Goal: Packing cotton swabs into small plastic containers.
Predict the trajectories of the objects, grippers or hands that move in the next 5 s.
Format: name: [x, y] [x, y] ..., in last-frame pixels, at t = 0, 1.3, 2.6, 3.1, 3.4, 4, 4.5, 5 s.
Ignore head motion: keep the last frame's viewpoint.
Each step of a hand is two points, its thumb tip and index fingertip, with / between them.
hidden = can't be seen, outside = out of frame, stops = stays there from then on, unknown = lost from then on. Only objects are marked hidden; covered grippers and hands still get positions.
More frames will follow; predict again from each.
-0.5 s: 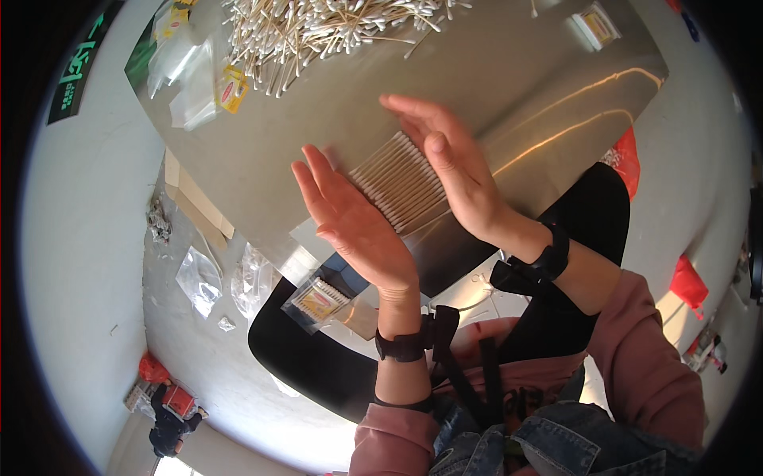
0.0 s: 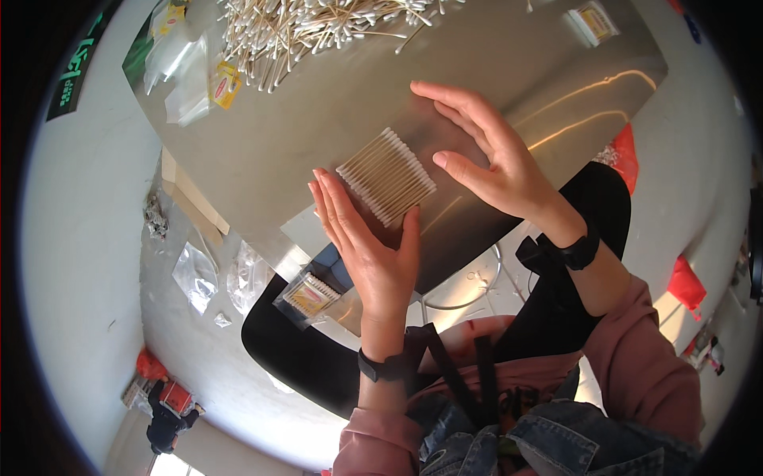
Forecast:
row of aligned cotton swabs: [386, 176] [402, 172] [404, 181] [411, 188] [409, 186] [406, 183] [408, 186] [410, 189]
small bunch of cotton swabs: hidden hidden hidden hidden [379, 142] [377, 142] [376, 141] [379, 120]
right hand: [441, 158]/[421, 91] [446, 164]/[452, 181] [433, 141]/[433, 154] [430, 135]/[427, 146] [428, 138]/[425, 148] [425, 131]/[419, 141] [420, 131]/[414, 139] [406, 108]/[412, 107]

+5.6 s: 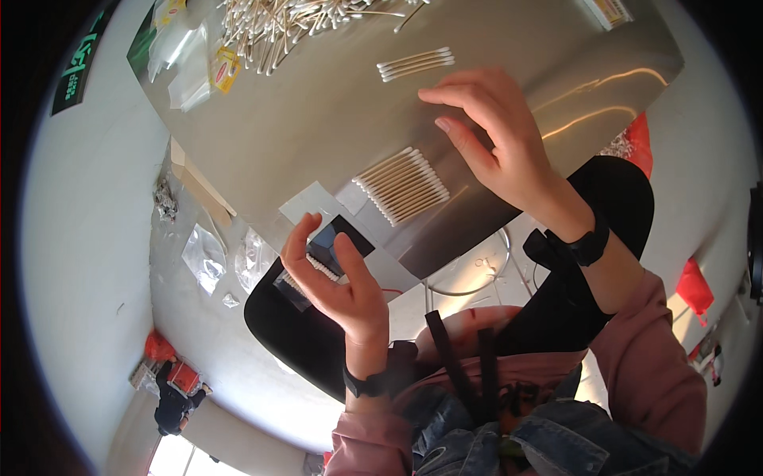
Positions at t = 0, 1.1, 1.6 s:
left hand: [346, 238]/[308, 216] [408, 233]/[402, 222] [401, 250]/[396, 240]
right hand: [447, 116]/[433, 98] [416, 197]/[424, 195] [418, 183]/[418, 183]

